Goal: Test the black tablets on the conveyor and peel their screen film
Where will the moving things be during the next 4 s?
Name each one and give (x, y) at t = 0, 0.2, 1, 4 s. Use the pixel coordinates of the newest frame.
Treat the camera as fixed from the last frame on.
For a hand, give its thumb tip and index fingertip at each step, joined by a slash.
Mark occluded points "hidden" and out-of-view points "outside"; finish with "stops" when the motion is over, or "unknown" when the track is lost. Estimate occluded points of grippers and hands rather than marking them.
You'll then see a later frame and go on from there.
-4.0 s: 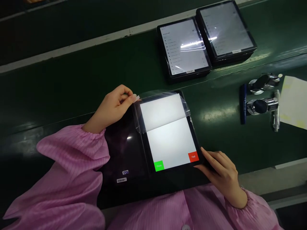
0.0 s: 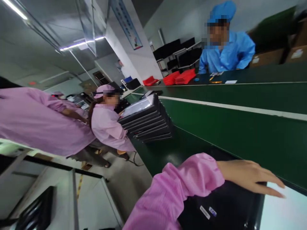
left hand: (279, 198)/(281, 188) (227, 158)/(229, 158) (217, 144)/(220, 145) (219, 222)/(225, 211)

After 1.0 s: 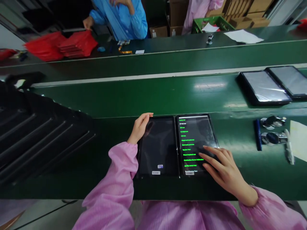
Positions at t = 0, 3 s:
left hand: (149, 114)/(153, 115) (168, 170)/(169, 159)
right hand: (205, 162)/(199, 155) (217, 121)/(211, 120)

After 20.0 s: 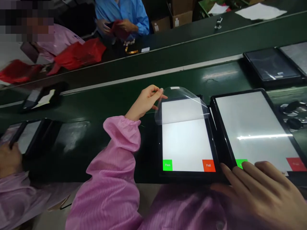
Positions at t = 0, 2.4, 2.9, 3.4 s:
black tablet: (254, 131) (254, 131) (254, 131) (245, 136)
clear screen film: (182, 107) hidden (188, 130) hidden

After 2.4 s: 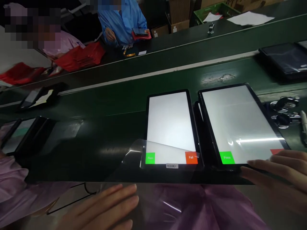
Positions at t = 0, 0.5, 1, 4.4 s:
black tablet: (240, 126) (240, 126) (233, 130) (243, 119)

